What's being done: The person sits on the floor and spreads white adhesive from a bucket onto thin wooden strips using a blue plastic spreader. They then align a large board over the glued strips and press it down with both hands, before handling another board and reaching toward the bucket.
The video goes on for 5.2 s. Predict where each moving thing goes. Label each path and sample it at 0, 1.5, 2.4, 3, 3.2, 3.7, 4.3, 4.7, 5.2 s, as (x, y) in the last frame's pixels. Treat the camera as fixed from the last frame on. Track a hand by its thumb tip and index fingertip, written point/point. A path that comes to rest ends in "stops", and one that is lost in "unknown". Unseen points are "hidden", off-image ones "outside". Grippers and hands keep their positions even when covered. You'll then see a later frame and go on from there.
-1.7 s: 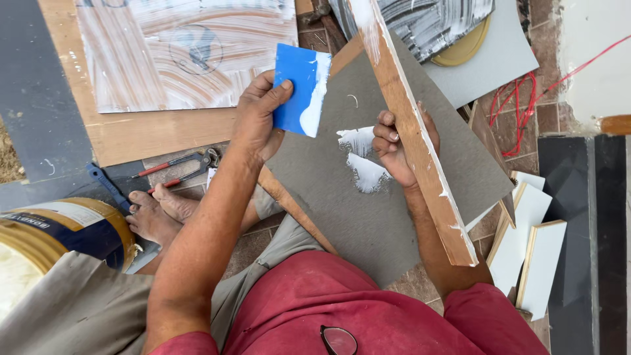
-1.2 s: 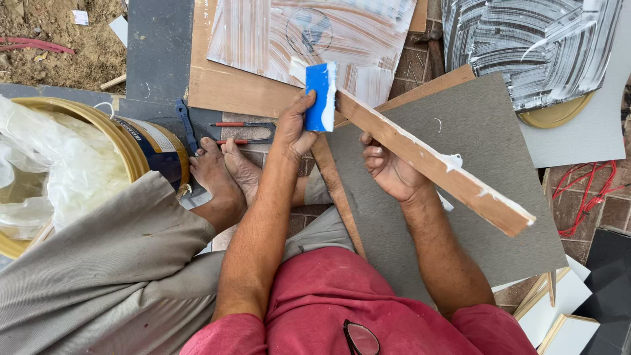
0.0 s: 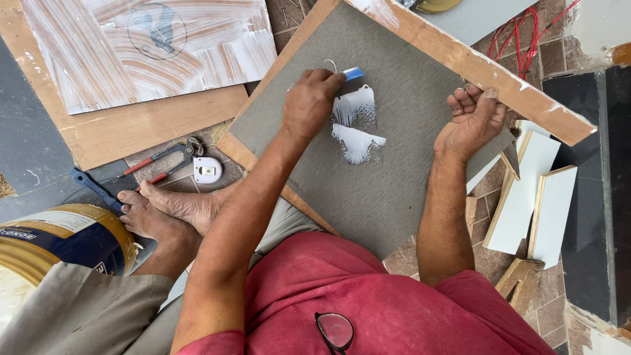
blue plastic spreader: (350, 74) (361, 105) (314, 35) (425, 124) (356, 80) (349, 79) (431, 145) (440, 152) (446, 186)
long thin wooden strip: (468, 64) (422, 106) (433, 119) (430, 128) (422, 126) (418, 128) (403, 131) (399, 130) (398, 128)
left hand: (333, 88)/(341, 75) (355, 118)/(361, 113) (310, 44)/(307, 40) (407, 137)/(408, 122) (351, 88)/(347, 80) (343, 84)/(338, 76) (417, 155)/(421, 144) (422, 175)/(429, 160) (430, 205)/(448, 190)
right hand: (495, 92)/(483, 89) (462, 137)/(453, 131) (462, 150)/(454, 138) (454, 159)/(450, 144) (453, 160)/(456, 148) (502, 209)/(489, 177) (492, 225)/(484, 192) (498, 237)/(476, 196) (499, 230)/(479, 192)

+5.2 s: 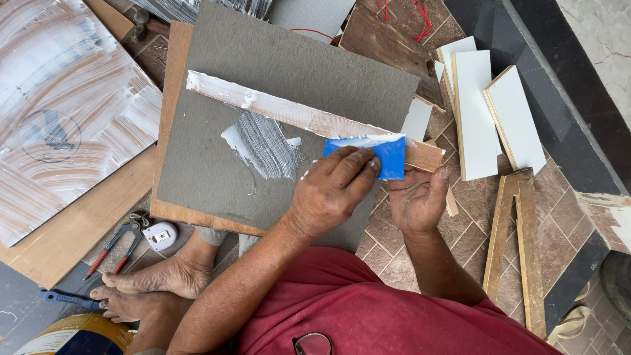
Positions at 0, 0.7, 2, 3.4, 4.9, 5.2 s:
blue plastic spreader: (370, 157) (340, 137) (392, 175) (404, 200) (302, 134) (320, 208)
long thin wooden strip: (314, 119) (295, 126) (286, 131) (301, 135) (323, 94) (322, 93)
left hand: (366, 180)/(372, 160) (333, 159)/(332, 145) (385, 203)/(393, 180) (401, 220)/(411, 202) (291, 151)/(296, 143) (303, 201)/(307, 195)
right hand: (446, 171)/(415, 143) (428, 175)/(397, 154) (383, 168)/(381, 150) (384, 175)/(394, 154) (417, 111)/(427, 78) (416, 113)/(427, 77)

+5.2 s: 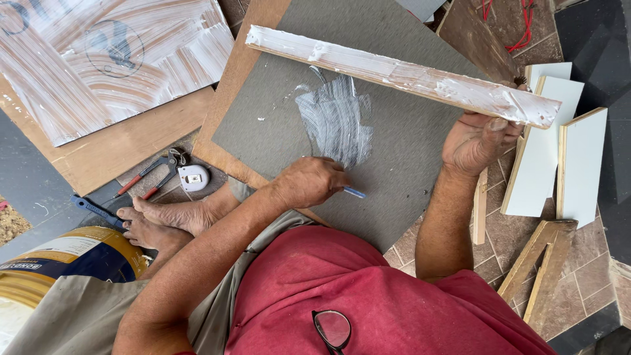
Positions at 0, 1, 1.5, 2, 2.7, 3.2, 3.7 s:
blue plastic spreader: (352, 191) (342, 118) (360, 88) (257, 100) (248, 108) (275, 124) (452, 38)
long thin wooden strip: (396, 74) (407, 95) (416, 108) (441, 91) (444, 79) (463, 60) (486, 54)
left hand: (340, 179)/(346, 175) (335, 136)/(343, 126) (354, 117)/(354, 101) (250, 92)/(255, 84) (244, 103)/(243, 99) (268, 117)/(265, 113) (222, 105)/(221, 101)
right hand: (495, 124)/(519, 88) (504, 121)/(539, 80) (502, 151)/(543, 123) (537, 119)/(573, 84) (580, 108)/(592, 86) outside/(607, 76) outside

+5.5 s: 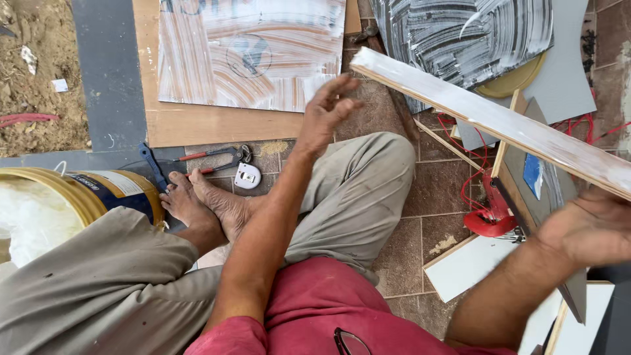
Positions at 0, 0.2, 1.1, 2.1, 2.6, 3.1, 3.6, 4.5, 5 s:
long thin wooden strip: (493, 118) (430, 96) (373, 90) (146, 92) (177, 99) (253, 136) (255, 138) (259, 137) (251, 137)
left hand: (351, 103)/(346, 79) (278, 90)/(271, 71) (248, 107)/(246, 98) (155, 83)/(138, 76) (80, 98)/(81, 91) (168, 129)/(167, 127) (174, 133)/(173, 133) (177, 133)/(172, 133) (172, 129)/(163, 125)
right hand: outside/(630, 167) (563, 141)/(553, 114) (467, 94)/(483, 64) (204, 110)/(200, 61) (276, 130)/(274, 102) (306, 153)/(296, 132) (307, 159)/(298, 140) (309, 156)/(300, 141) (302, 154)/(293, 145)

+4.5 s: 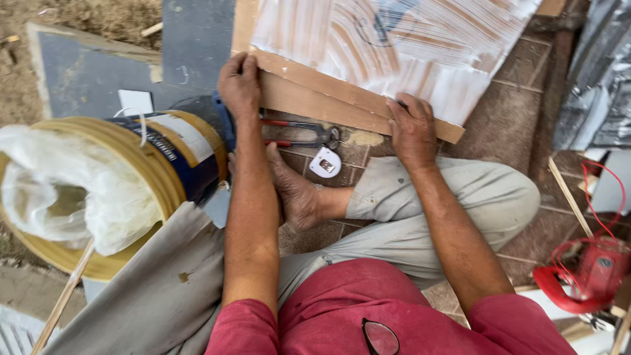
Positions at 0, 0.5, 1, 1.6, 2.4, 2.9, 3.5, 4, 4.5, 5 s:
long thin wooden strip: (353, 96) (338, 92) (351, 94) (344, 85) (357, 76) stops
light grey laminate sheet with glued back: (601, 84) (601, 84) (601, 84) (601, 84) outside outside outside (406, 23) (424, 29) outside
left hand: (251, 50)/(244, 47) (246, 44)/(236, 36) (252, 50)/(241, 38) (235, 40)/(215, 27) (275, 30)/(272, 24) (309, 8)/outside outside (230, 7)/(231, 23) (289, 15)/outside outside
right hand: (392, 123)/(390, 103) (385, 120)/(380, 106) (387, 122)/(383, 104) (386, 118)/(386, 97) outside unknown

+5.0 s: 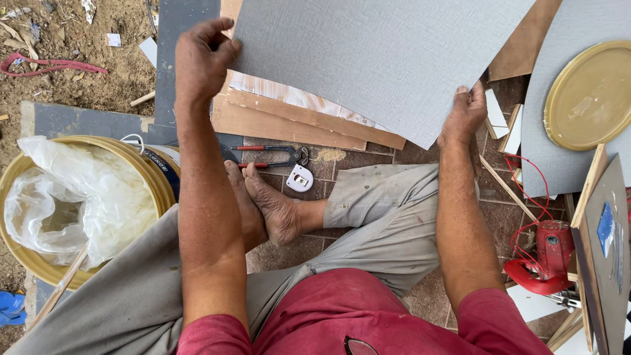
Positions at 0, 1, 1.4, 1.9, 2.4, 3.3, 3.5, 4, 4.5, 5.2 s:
long thin wooden strip: (315, 118) (315, 118) (317, 126) (326, 124) (331, 124) (361, 116) (317, 114) (311, 125) (315, 126) (332, 123)
light grey laminate sheet with glued back: (380, 54) (409, 75) (476, 78) (517, 90) (502, 86) stops
left hand: (238, 39)/(231, 19) (229, 54)/(227, 55) (236, 93)/(225, 87) (241, 94)/(236, 89) (239, 100)/(237, 93) (291, 123)/(297, 105) (263, 111)/(259, 95) (248, 111)/(250, 118) (231, 107)/(217, 101) (253, 112)/(233, 94)
right hand: (463, 87)/(465, 72) (508, 70)/(518, 52) (538, 90)/(546, 74) (505, 108)/(545, 120) (419, 135)/(422, 128) (251, 86)/(255, 40) (226, 124)/(233, 69) (399, 138)/(415, 122) (399, 143)/(426, 122) (407, 138)/(420, 122)

